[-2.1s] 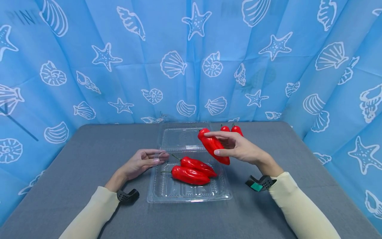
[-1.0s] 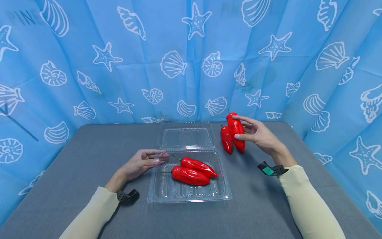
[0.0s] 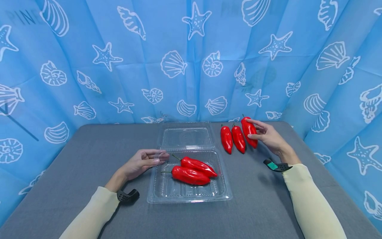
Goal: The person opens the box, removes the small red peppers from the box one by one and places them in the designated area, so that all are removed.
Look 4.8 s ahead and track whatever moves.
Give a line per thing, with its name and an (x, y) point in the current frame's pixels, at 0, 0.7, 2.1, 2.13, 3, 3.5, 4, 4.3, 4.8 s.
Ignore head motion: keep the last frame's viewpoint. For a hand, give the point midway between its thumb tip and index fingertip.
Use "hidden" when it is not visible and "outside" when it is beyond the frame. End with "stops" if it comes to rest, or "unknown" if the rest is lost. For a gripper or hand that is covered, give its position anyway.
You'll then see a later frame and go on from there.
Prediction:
right hand: (252, 127) (252, 133) (253, 126) (253, 126) (232, 128) (217, 139) (201, 158) (195, 167) (191, 175)

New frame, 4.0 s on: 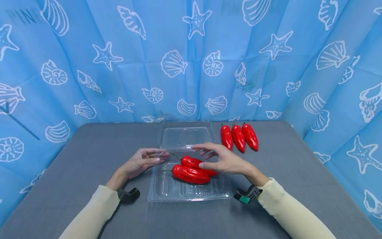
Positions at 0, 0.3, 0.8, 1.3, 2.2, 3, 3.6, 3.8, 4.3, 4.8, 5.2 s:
red pepper: (190, 175) (190, 175) (190, 176) (189, 181) (187, 186) (190, 186) (196, 164) (201, 154) (220, 136) (238, 127) (251, 123)
right hand: (201, 157) (195, 166) (191, 174) (189, 183) (190, 192) (191, 186) (198, 162) (204, 155) (223, 134) (240, 124) (255, 119)

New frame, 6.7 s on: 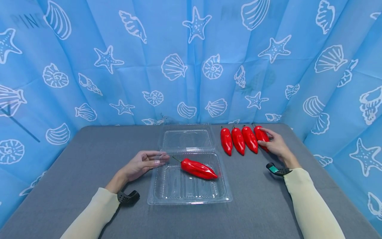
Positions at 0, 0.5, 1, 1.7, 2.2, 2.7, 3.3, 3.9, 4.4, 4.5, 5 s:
right hand: (264, 135) (264, 134) (264, 132) (261, 127) (246, 126) (228, 135) (206, 155) (196, 170) (198, 175) (198, 176) (195, 180)

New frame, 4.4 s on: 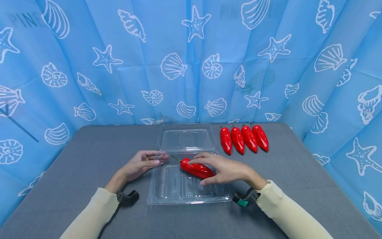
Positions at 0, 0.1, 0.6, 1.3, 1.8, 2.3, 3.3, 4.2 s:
red pepper: (198, 169) (198, 169) (197, 173) (194, 181) (195, 178) (201, 160) (231, 132) (258, 126)
right hand: (198, 174) (198, 176) (195, 180) (194, 189) (194, 183) (202, 162) (232, 132) (260, 121)

